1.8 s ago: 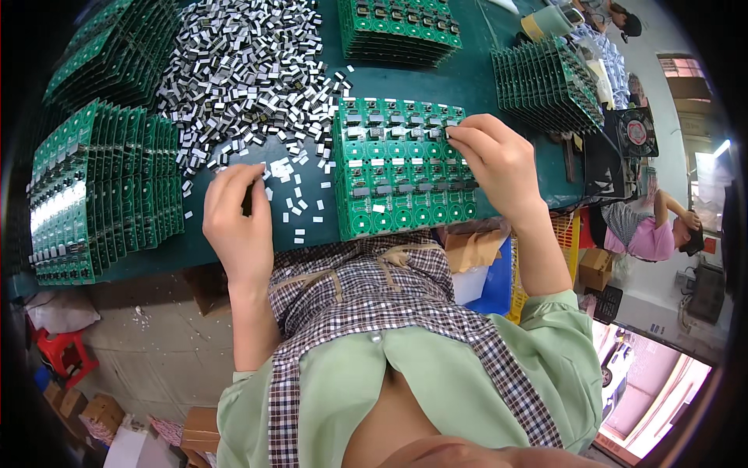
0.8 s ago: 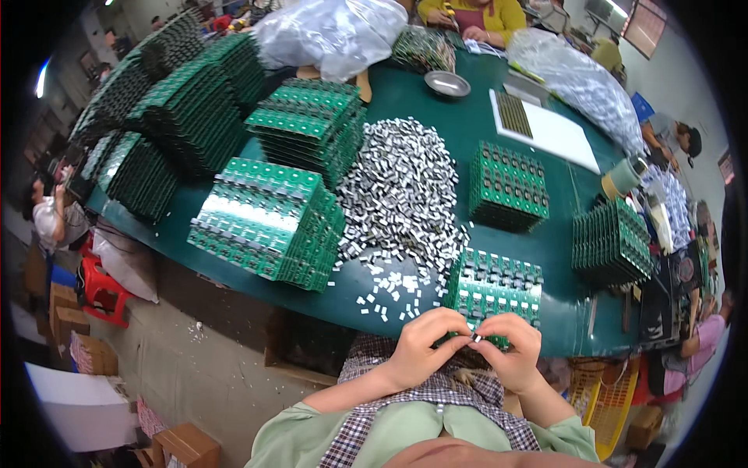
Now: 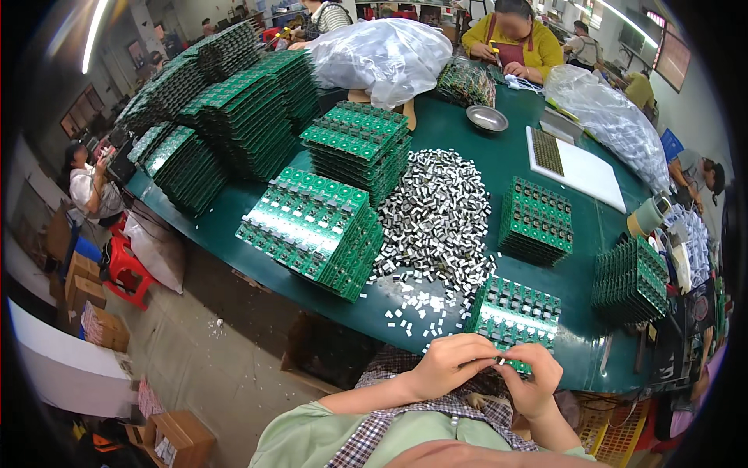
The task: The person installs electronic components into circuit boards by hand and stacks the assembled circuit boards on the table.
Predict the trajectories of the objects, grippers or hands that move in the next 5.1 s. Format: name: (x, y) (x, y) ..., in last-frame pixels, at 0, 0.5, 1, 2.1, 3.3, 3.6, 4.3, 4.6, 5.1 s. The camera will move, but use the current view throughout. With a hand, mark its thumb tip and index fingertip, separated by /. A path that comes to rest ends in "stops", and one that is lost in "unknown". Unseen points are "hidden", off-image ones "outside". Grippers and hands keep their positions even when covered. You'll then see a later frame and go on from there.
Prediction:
small black and white display component: (500, 362) (525, 347) (562, 347) (561, 344) (553, 318) stops
small black and white display component: hidden hidden hidden hidden hidden hidden (482, 329) (485, 335) (496, 337)
left hand: (489, 363)/(495, 351) (470, 339)/(477, 331) (416, 275)/(404, 241) (398, 261)/(390, 239) (426, 296)/(424, 287) (423, 289)/(423, 281) (472, 338)/(482, 318) (477, 341)/(486, 320) (481, 341)/(482, 329)
right hand: (496, 364)/(506, 355) (518, 353)/(527, 345) (558, 353)/(565, 348) (557, 348)/(563, 344) (558, 324)/(561, 318) (557, 323)/(559, 316) (492, 347)/(502, 322) (495, 336)/(499, 318) (497, 342)/(499, 329)

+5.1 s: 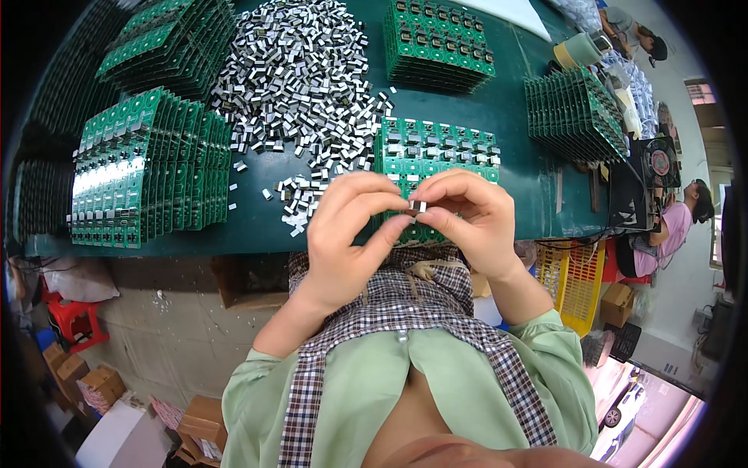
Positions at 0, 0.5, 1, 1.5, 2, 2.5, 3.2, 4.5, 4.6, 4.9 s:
small black and white display component: (418, 207) (420, 230) (424, 260) (415, 275) (418, 252) (403, 218) (398, 211) stops
left hand: (399, 216)/(394, 201) (409, 234)/(401, 226) (417, 261)/(406, 253) (410, 278)/(405, 267) (391, 254)/(385, 247) (315, 217)/(310, 202) (324, 222)/(319, 210) (399, 262)/(397, 254) (400, 263)/(398, 255) (403, 270)/(400, 260)
right hand: (423, 213)/(420, 194) (422, 232)/(419, 216) (419, 266)/(425, 249) (416, 281)/(416, 265) (412, 251)/(421, 244) (418, 222)/(413, 211) (418, 220)/(407, 207) (407, 269)/(416, 247) (406, 271)/(416, 250) (413, 273)/(416, 255)

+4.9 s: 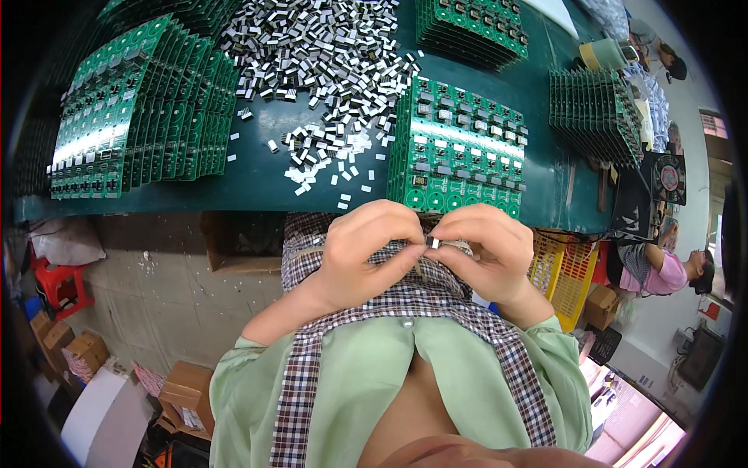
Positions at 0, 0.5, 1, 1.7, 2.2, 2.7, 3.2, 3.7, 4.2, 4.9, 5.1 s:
small black and white display component: (432, 242) (451, 198) (441, 182) stops
small black and white display component: hidden hidden hidden (370, 180) (431, 233) (434, 236) (462, 187) stops
small black and white display component: hidden hidden hidden hidden hidden hidden hidden hidden hidden (376, 188) (424, 232)
left hand: (419, 244)/(418, 232) (374, 204)/(371, 189) (317, 164)/(315, 150) (366, 193)/(360, 152) (415, 238)/(415, 218) (421, 238)/(423, 221) (338, 158)/(336, 140) (321, 156)/(328, 138) (334, 170)/(342, 155) (364, 192)/(361, 175) (415, 244)/(416, 223)
right hand: (428, 248)/(437, 229) (454, 206)/(456, 192) (454, 192)/(453, 177) (428, 218)/(430, 189) (426, 241)/(434, 221) (431, 244)/(440, 227) (468, 197)/(471, 181) (468, 196)/(467, 184) (456, 209)/(462, 189) (441, 236)/(442, 219) (423, 249)/(427, 234)

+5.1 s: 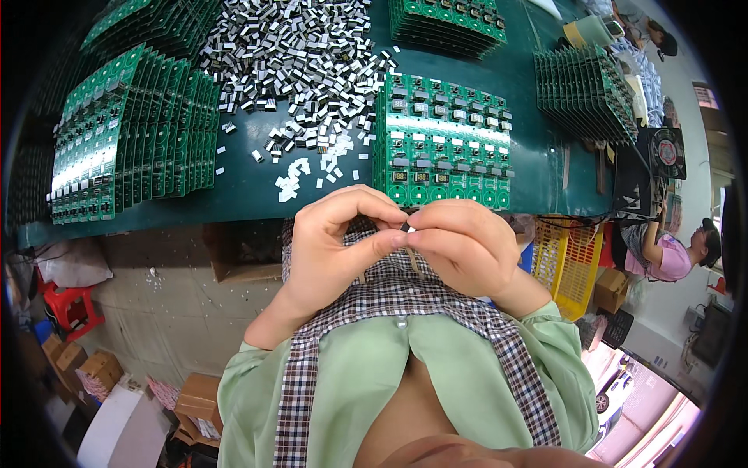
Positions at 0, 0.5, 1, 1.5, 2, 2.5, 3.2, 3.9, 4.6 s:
small black and white display component: (408, 228) (424, 224) (423, 235) (428, 238) (472, 177) (462, 179) stops
small black and white display component: hidden hidden hidden hidden hidden (295, 129) (426, 229) (435, 235) (481, 182)
left hand: (401, 240)/(401, 219) (412, 228)/(408, 220) (411, 235)/(405, 229) (414, 240)/(417, 226) (299, 127)/(288, 107) (290, 137)/(290, 120) (415, 235)/(419, 213) (423, 237)/(421, 226) (326, 151)/(321, 134)
right hand: (410, 245)/(410, 230) (417, 238)/(424, 212) (415, 247)/(422, 223) (424, 243)/(436, 229) (479, 184)/(481, 172) (470, 188)/(472, 177) (426, 239)/(434, 222) (432, 240)/(441, 222) (491, 190)/(493, 180)

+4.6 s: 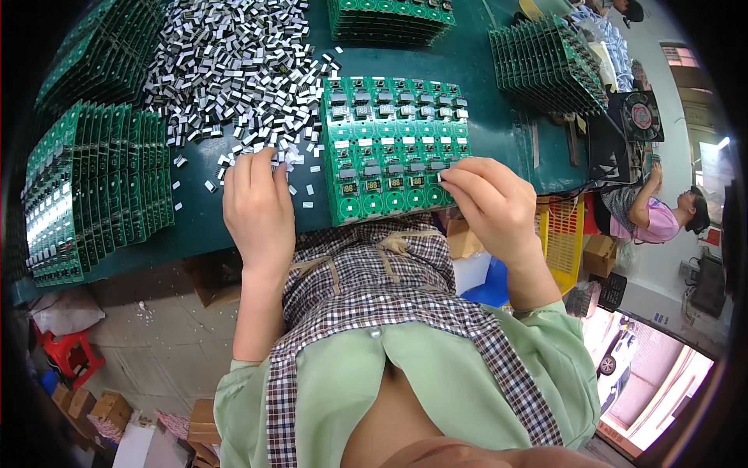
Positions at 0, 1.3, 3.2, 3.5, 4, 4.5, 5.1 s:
small black and white display component: hidden (392, 245) hidden (453, 175) stops
small black and white display component: hidden hidden (277, 165) (292, 183) (387, 239) (392, 252) (463, 192)
left hand: (278, 169)/(269, 152) (382, 248)/(375, 236) (266, 173)/(264, 163) (279, 187)/(277, 172) (374, 241)/(371, 231) (385, 263)/(380, 254) (315, 219)/(317, 223)
right hand: (453, 184)/(453, 173) (390, 256)/(394, 231) unknown

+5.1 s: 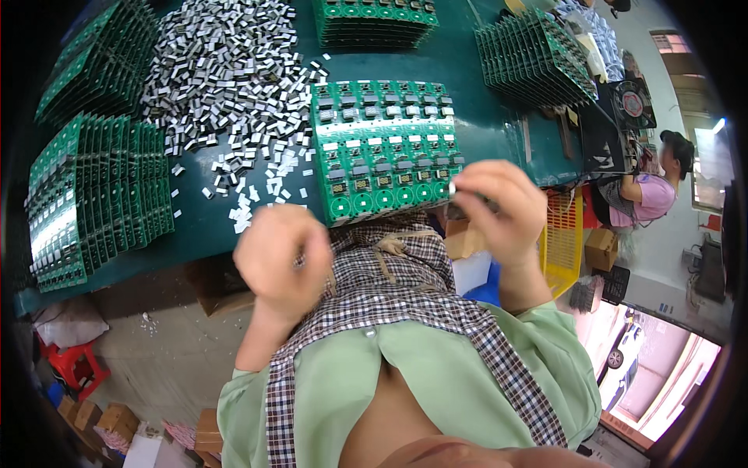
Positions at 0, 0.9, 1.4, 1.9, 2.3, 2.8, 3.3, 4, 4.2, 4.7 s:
green circuit board panel: (388, 147) (388, 147) (388, 147) (388, 147) (388, 147) (390, 147) (386, 142) outside outside outside
small black and white display component: (452, 188) (459, 170) (454, 171) (452, 169) (448, 167) hidden hidden hidden hidden hidden
left hand: (309, 221)/(311, 224) (247, 170)/(245, 153) (248, 169)/(241, 149) (336, 221)/(308, 146) (322, 214)/(306, 146) (335, 216)/(303, 144) (337, 222)/(308, 134) (329, 21)/outside (329, 25)/outside (277, 71)/(277, 53)
right hand: (450, 199)/(455, 185) (474, 180)/(469, 168) (471, 178)/(467, 168) (459, 177)/(460, 162) (459, 177)/(459, 168) (473, 164)/(469, 146) (456, 150)/(446, 126) outside (424, 1)/outside (453, 17)/(444, 6)

